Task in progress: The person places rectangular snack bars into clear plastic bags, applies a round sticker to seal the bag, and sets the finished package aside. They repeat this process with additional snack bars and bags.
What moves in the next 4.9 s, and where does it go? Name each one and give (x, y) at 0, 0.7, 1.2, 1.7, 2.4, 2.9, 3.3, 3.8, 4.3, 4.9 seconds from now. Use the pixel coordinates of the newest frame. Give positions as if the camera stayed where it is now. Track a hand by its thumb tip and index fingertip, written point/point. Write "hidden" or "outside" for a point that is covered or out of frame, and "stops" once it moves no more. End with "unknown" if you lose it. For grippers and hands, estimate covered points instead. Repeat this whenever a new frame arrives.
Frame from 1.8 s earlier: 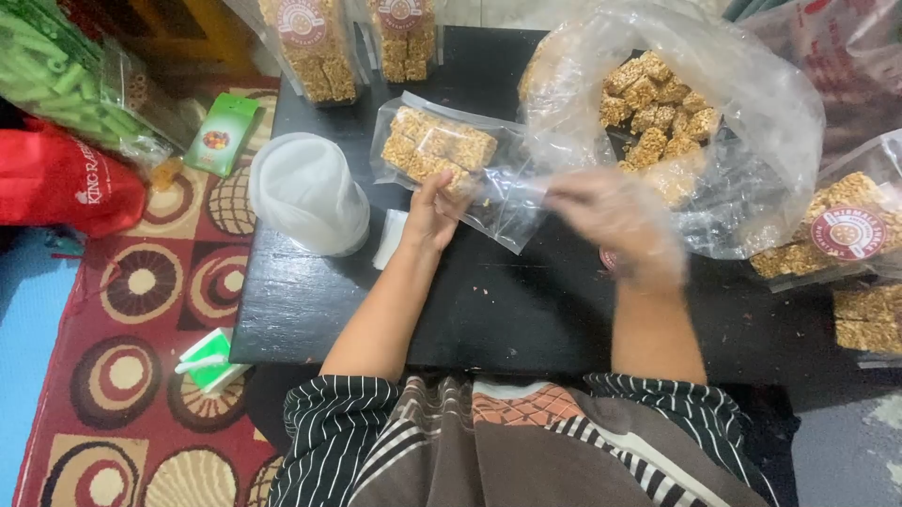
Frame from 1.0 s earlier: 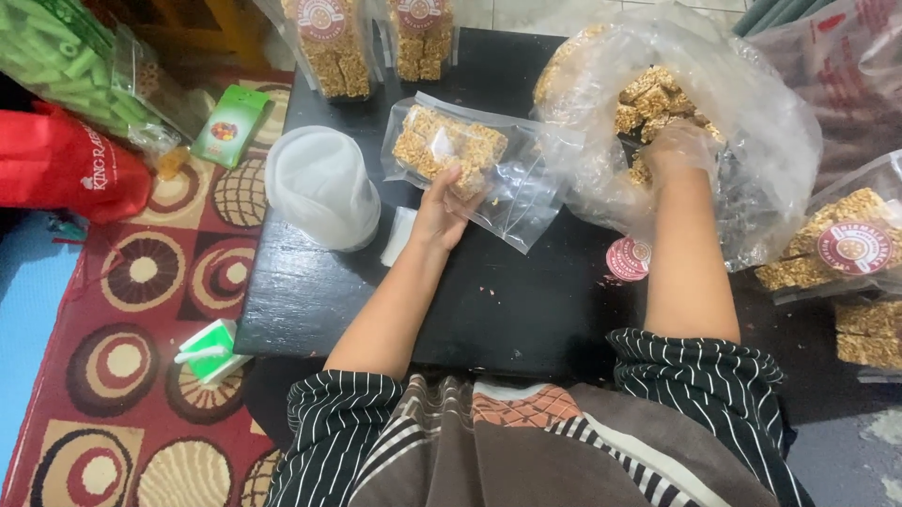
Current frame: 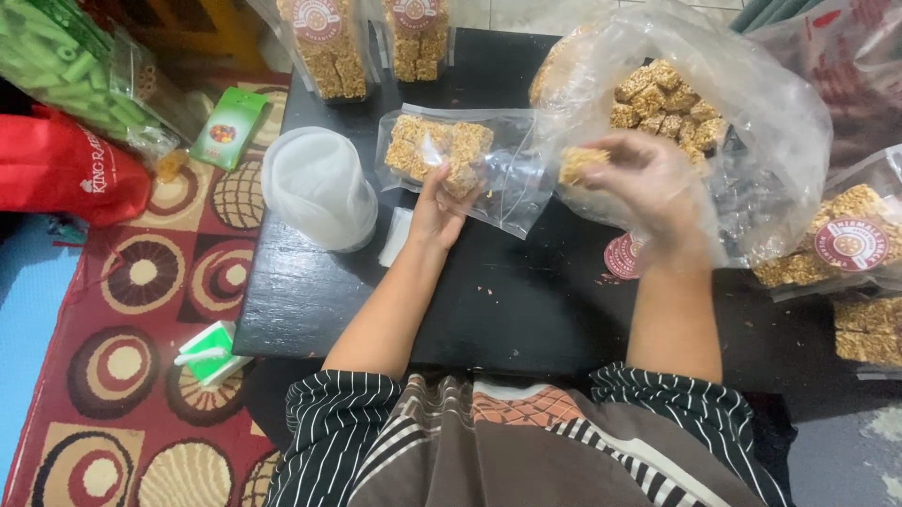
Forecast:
clear pouch of snack bars: (462, 162) (459, 155) (456, 150) (465, 157) (496, 154) (501, 166) stops
sesame snack bar: (582, 166) (512, 165) (496, 148) hidden hidden hidden hidden hidden hidden hidden
left hand: (447, 162)/(455, 156) (465, 175)/(458, 164) (477, 178)/(463, 160) (483, 168)/(470, 147) (427, 149)/(486, 172) (496, 212)/(440, 127) (503, 218)/(468, 140) (502, 219)/(476, 147) (504, 204)/(477, 148) (509, 207)/(478, 146)
right hand: (575, 178)/(583, 150) (508, 177)/(520, 149) (501, 163)/(523, 154) (506, 168)/(515, 148) (552, 191)/(521, 189) (541, 147)/(511, 136) (522, 150)/(510, 152) (658, 150)/(653, 134) (659, 183)/(656, 181) (642, 182)/(643, 166)

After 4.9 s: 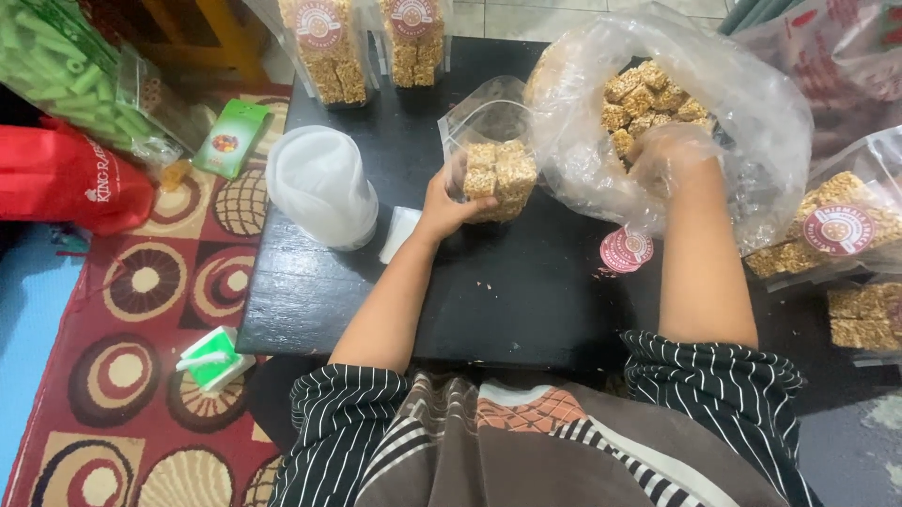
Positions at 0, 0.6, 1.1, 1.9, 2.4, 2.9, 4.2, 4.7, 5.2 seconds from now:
sesame snack bar: hidden (639, 121) (506, 131) hidden hidden hidden hidden hidden hidden
sesame snack bar: hidden hidden hidden hidden hidden hidden (514, 126) (514, 157) hidden
right hand: (632, 178)/(632, 164) (625, 143)/(630, 105) (513, 133)/(498, 113) (510, 140)/(505, 151) (610, 90)/(616, 91) (619, 144)/(621, 136) (525, 137)/(503, 104) (524, 149)/(497, 121) (526, 155)/(512, 136)

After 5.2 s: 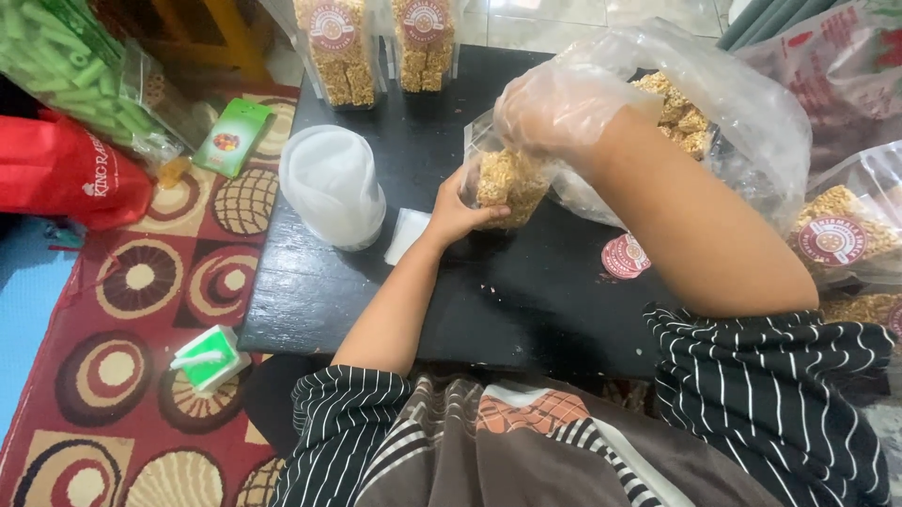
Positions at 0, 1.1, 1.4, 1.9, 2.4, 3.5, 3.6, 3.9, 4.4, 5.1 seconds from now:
left hand: (514, 212)/(486, 149) (509, 184)/(496, 145) (513, 192)/(505, 147) (518, 212)/(501, 150) (515, 197)/(506, 147) (514, 196)/(506, 144) (522, 211)/(508, 140) (518, 188)/(510, 146) (515, 212)/(509, 145) (494, 219)/(456, 143)
right hand: (536, 161)/(523, 142) (553, 187)/(538, 152) (527, 182)/(501, 151) (525, 173)/(510, 167) (550, 167)/(541, 162) (533, 158)/(520, 161) (535, 154)/(524, 157) (525, 145)/(533, 151) (559, 141)/(558, 150) (630, 244)/(645, 255)

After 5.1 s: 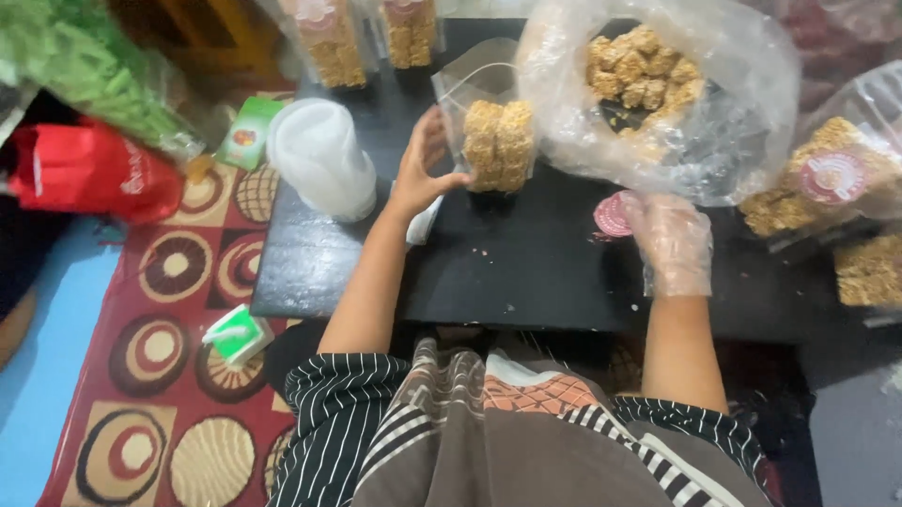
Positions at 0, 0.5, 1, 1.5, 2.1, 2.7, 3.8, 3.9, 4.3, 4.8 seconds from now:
round maroon sticker: (617, 213) (617, 213) (617, 213) (617, 213) (617, 213) (617, 213) (612, 213) (611, 214) (548, 198) (520, 164)
small clear plastic sleeve: hidden hidden hidden hidden (423, 213) (423, 213) (428, 210) (427, 211) (433, 220) (478, 214)
left hand: (475, 179)/(434, 107) (440, 215)/(421, 182) (442, 215)/(418, 186) (442, 221)/(416, 183) (440, 220)/(413, 178) (420, 208)/(413, 181) (423, 201)/(422, 201) (428, 198)/(421, 204) (466, 203)/(460, 206) (486, 193)/(486, 191)
right hand: (620, 198)/(638, 210) (622, 211)/(641, 196) (622, 212)/(631, 195) (621, 216)/(631, 195) (619, 218)/(640, 198) (623, 211)/(639, 201) (617, 212)/(626, 204) (613, 210)/(620, 205) (555, 194)/(568, 178) (520, 171)/(542, 145)

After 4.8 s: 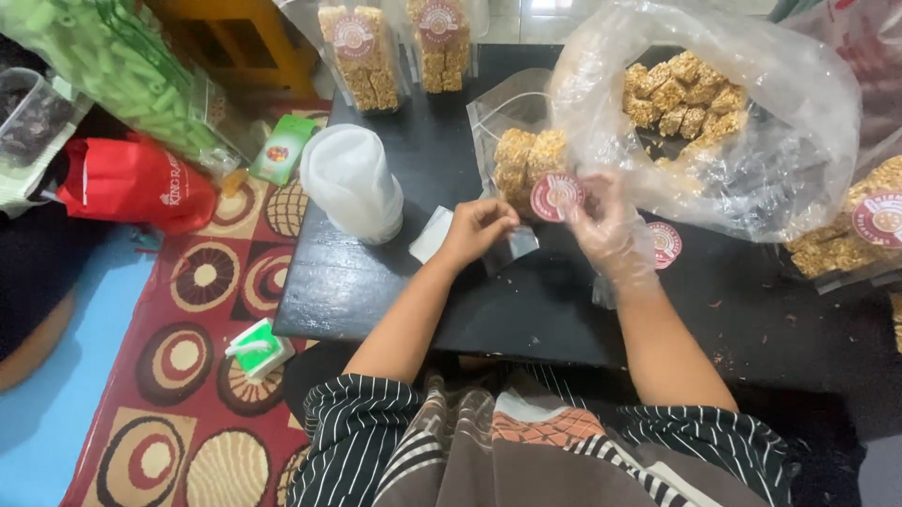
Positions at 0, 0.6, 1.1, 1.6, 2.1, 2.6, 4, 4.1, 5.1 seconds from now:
round maroon sticker: (557, 196) (535, 217) (524, 219) stops
right hand: (555, 202)/(580, 176) (526, 234)/(535, 234) (519, 241)/(531, 239) (518, 236)/(519, 228) (518, 236)/(516, 224) (523, 230)/(521, 227) (522, 240)/(534, 239) (522, 240)/(534, 239) (515, 231)/(522, 230)

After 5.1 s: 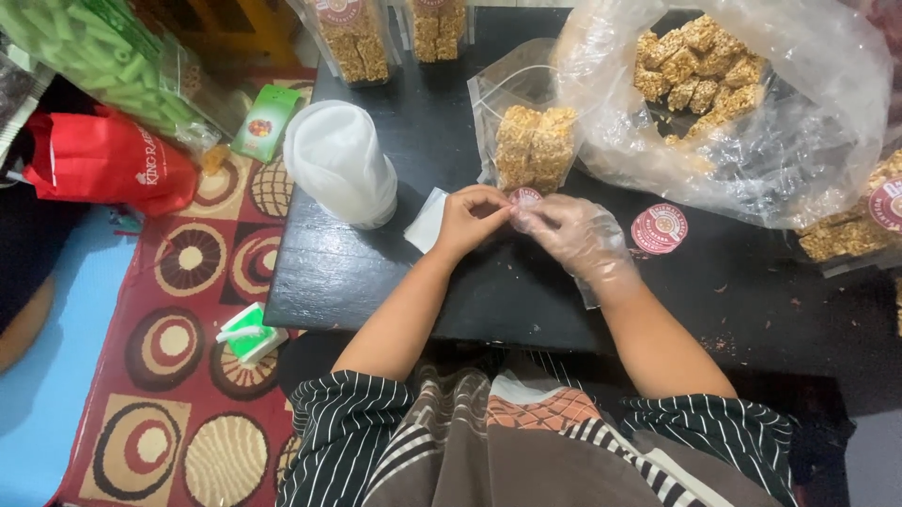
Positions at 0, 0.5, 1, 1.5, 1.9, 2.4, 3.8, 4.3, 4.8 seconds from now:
round maroon sticker: (524, 206) (523, 213) (522, 214) (525, 212) (562, 193) (554, 195) (547, 211) (537, 206) (525, 214)
right hand: (516, 217)/(523, 215) (525, 215)/(523, 215) (526, 216)/(528, 212) (526, 224)/(533, 209) (559, 186)/(570, 167) (544, 197)/(569, 179) (541, 213)/(554, 201) (543, 207)/(558, 196) (537, 217)/(543, 204)

